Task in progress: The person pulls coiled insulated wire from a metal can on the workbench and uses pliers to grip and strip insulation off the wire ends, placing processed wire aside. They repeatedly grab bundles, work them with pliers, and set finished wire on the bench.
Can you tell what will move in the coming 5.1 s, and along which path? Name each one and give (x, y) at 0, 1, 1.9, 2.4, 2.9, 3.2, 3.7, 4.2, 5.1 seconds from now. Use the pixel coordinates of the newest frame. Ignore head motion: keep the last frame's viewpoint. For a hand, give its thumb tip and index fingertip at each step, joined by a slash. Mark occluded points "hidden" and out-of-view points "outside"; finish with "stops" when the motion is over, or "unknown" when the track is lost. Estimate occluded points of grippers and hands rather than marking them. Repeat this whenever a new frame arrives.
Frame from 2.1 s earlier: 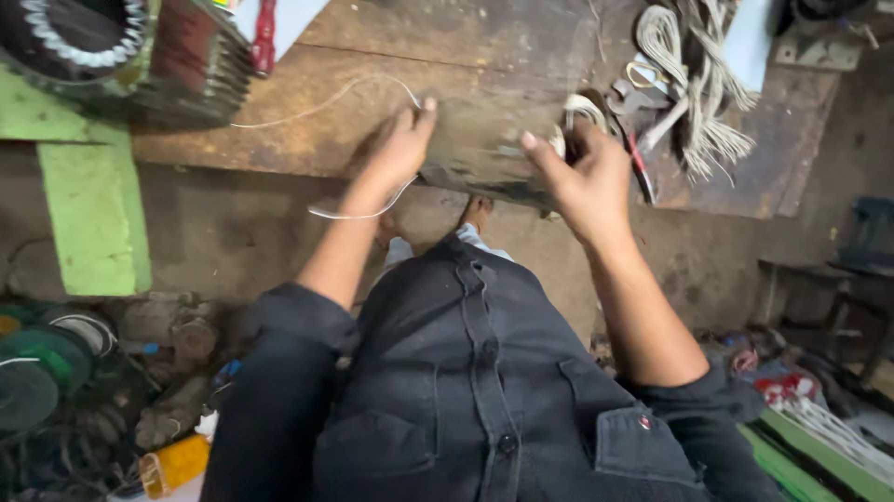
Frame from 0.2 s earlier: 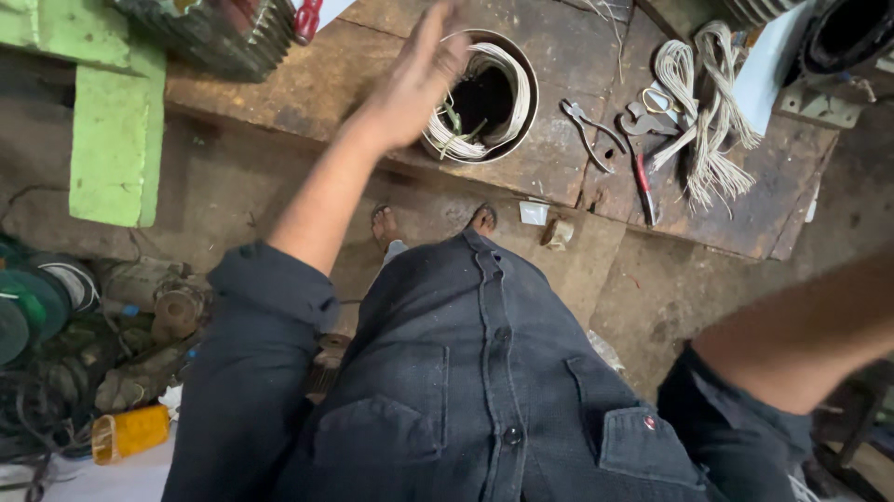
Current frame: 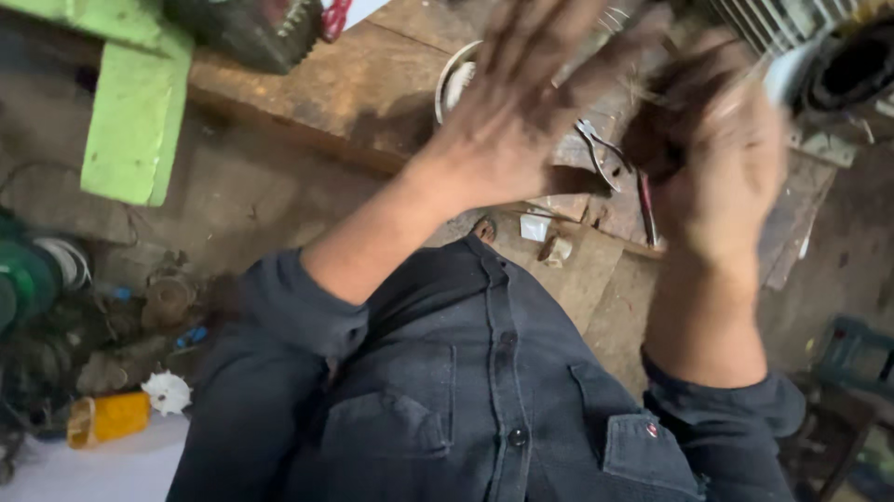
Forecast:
metal cylinder with white wire windings: (461, 84) (461, 84) (488, 102) (507, 102) (502, 95) (509, 86) (512, 78) (510, 79) (508, 85)
large red-handled cutting pliers: (644, 195) (644, 195) (644, 195) (640, 172) (669, 167) (672, 150) (578, 133) (552, 125) (556, 177)
right hand: (774, 75)/(691, 113) (584, 206)/(567, 207) (616, 264)/(620, 260) (638, 205)/(657, 191) (664, 193)/(676, 195) (706, 185)/(720, 162) (627, 130)/(632, 96) (605, 139)/(607, 105) (554, 246)/(537, 234)

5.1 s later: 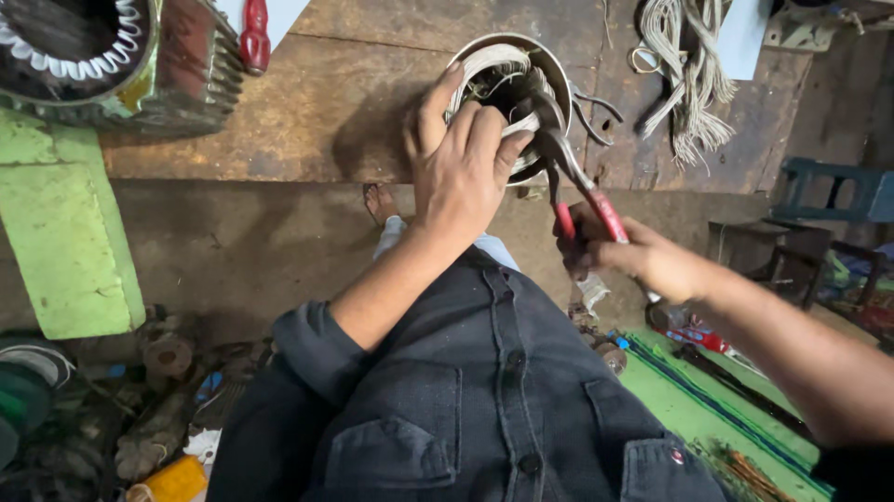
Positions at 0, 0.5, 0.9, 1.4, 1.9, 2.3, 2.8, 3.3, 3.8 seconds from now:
large red-handled cutting pliers: (573, 184) (570, 185) (564, 194) (581, 165) (578, 164) (557, 183) (564, 188) (584, 211) (613, 87)
left hand: (532, 133)/(497, 129) (535, 133)/(499, 128) (533, 144)/(500, 136) (538, 141)/(518, 125) (533, 150)/(510, 138) (526, 148)/(501, 136) (531, 171)/(495, 153) (515, 162)/(483, 155) (529, 165)/(496, 128)
right hand: (589, 257)/(560, 239) (599, 225)/(560, 250) (560, 258)/(552, 259) (607, 208)/(626, 192) (606, 200)/(653, 182) (567, 221)/(536, 206) (554, 223)/(557, 220) (601, 239)/(602, 186) (538, 142)/(600, 82)

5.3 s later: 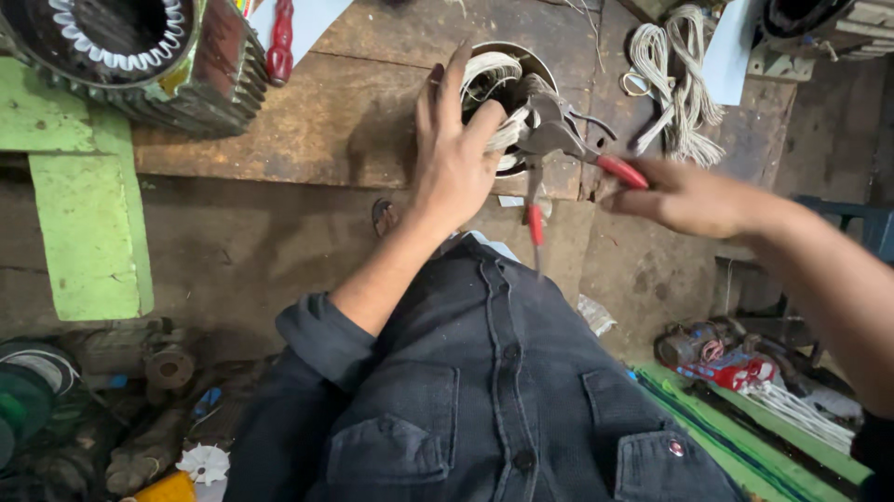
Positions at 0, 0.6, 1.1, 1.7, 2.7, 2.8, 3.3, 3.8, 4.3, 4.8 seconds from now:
large red-handled cutting pliers: (562, 165) (543, 168) (547, 152) (538, 175) (550, 166) (548, 165) (547, 151) (583, 163) (610, 101) hidden
left hand: (495, 147)/(499, 117) (493, 144)/(498, 120) (499, 140)/(512, 106) (496, 155)/(503, 134) (497, 140)/(495, 134) (499, 144)/(494, 139) (493, 137)/(489, 123) (513, 129)/(482, 132) (477, 109)/(455, 114) (524, 164)/(492, 122)
right hand: (608, 203)/(597, 167) (584, 216)/(531, 190) (598, 194)/(540, 178) (597, 242)/(507, 188) (595, 211)/(534, 219) (595, 211)/(538, 220) (561, 208)/(543, 203) (628, 169)/(636, 154) (629, 122)/(646, 116) (548, 145)/(579, 41)

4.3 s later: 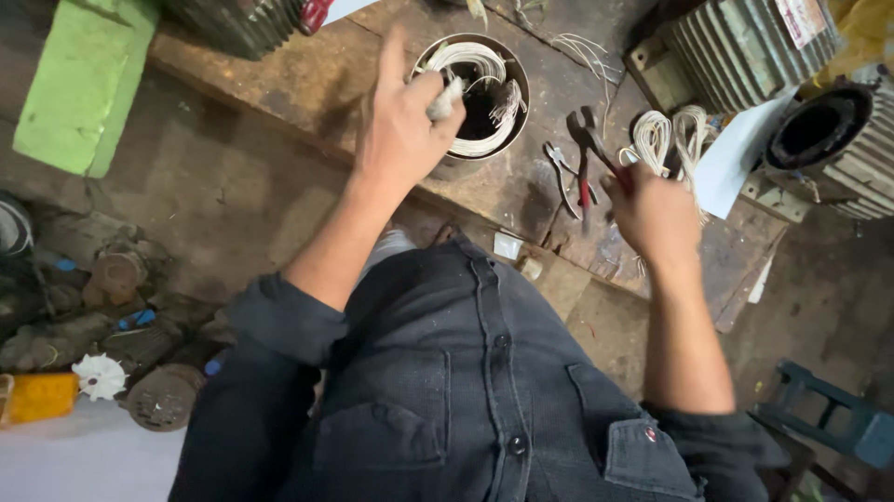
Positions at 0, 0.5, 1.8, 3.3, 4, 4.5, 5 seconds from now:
metal cylinder with white wire windings: (471, 100) (485, 101) (489, 112) (491, 133) (481, 117) stops
large red-handled cutting pliers: (592, 156) hidden (601, 141) (526, 198) (527, 195) (522, 160) (529, 167)
left hand: (451, 97)/(430, 95) (484, 171)/(470, 124) (483, 119)/(465, 102) (468, 149)/(463, 121) (453, 96)/(426, 27) (557, 216)/(576, 200) (541, 243)/(541, 239)
right hand: (602, 180)/(622, 182) (508, 157)/(556, 67) (599, 173)/(614, 169) (542, 288)/(517, 278) (528, 269)/(531, 284) (516, 256)/(544, 265) (483, 259)/(485, 255)

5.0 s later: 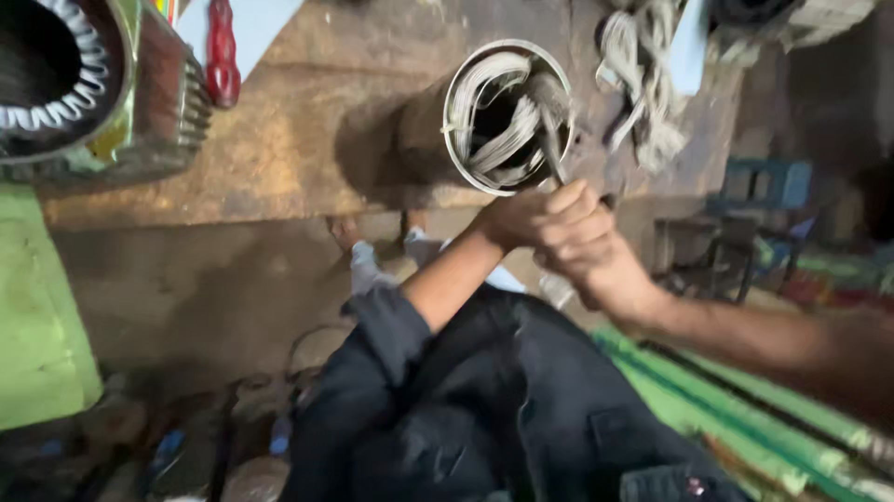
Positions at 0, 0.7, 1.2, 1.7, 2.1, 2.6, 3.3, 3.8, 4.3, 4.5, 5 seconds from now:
metal cylinder with white wire windings: (496, 119) (497, 100) (494, 103) (490, 103) (483, 105) (501, 103) (457, 102) (457, 102) (465, 108) (464, 107) (482, 107)
large red-handled cutting pliers: (553, 153) (571, 136) (551, 155) (546, 172) (516, 179) (577, 164) (593, 124) (608, 138) (608, 140) (607, 148) (608, 149)
left hand: (601, 225)/(604, 224) (517, 135)/(515, 68) (492, 139)/(501, 88) (483, 141)/(491, 87) (475, 145)/(478, 86) (487, 139)/(474, 40) (517, 94)/(547, 29) (508, 78)/(509, 39) (504, 139)/(479, 121) (477, 158)/(467, 133) unknown
right hand: (552, 264)/(544, 255) (606, 184)/(632, 162) (570, 181)/(596, 204) (583, 209)/(533, 205) (528, 231)/(516, 218) (615, 220)/(580, 164) (603, 157)/(594, 136) (615, 172)/(602, 154) (615, 176)/(601, 159) (612, 182)/(598, 164) (613, 184)/(601, 165)

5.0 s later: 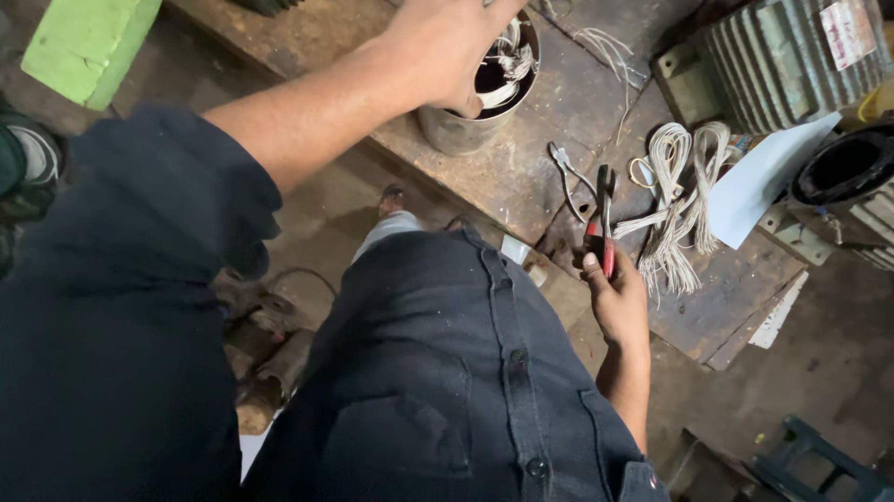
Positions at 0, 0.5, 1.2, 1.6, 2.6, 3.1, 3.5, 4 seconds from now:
metal cylinder with white wire windings: (483, 80) (492, 79) (493, 74) (482, 77) (464, 45) (464, 45) (464, 45) (492, 40)
large red-handled cutting pliers: (602, 223) (558, 182) (506, 114) (489, 119) (534, 187) (574, 167) (561, 139) (557, 132)
right hand: (586, 255)/(591, 238) (575, 237)/(590, 201) (561, 22)/(576, 38) (529, 144)/(515, 82) (524, 209)/(560, 246) (516, 276)/(532, 297) (503, 237)/(516, 249) (558, 191)/(602, 178)

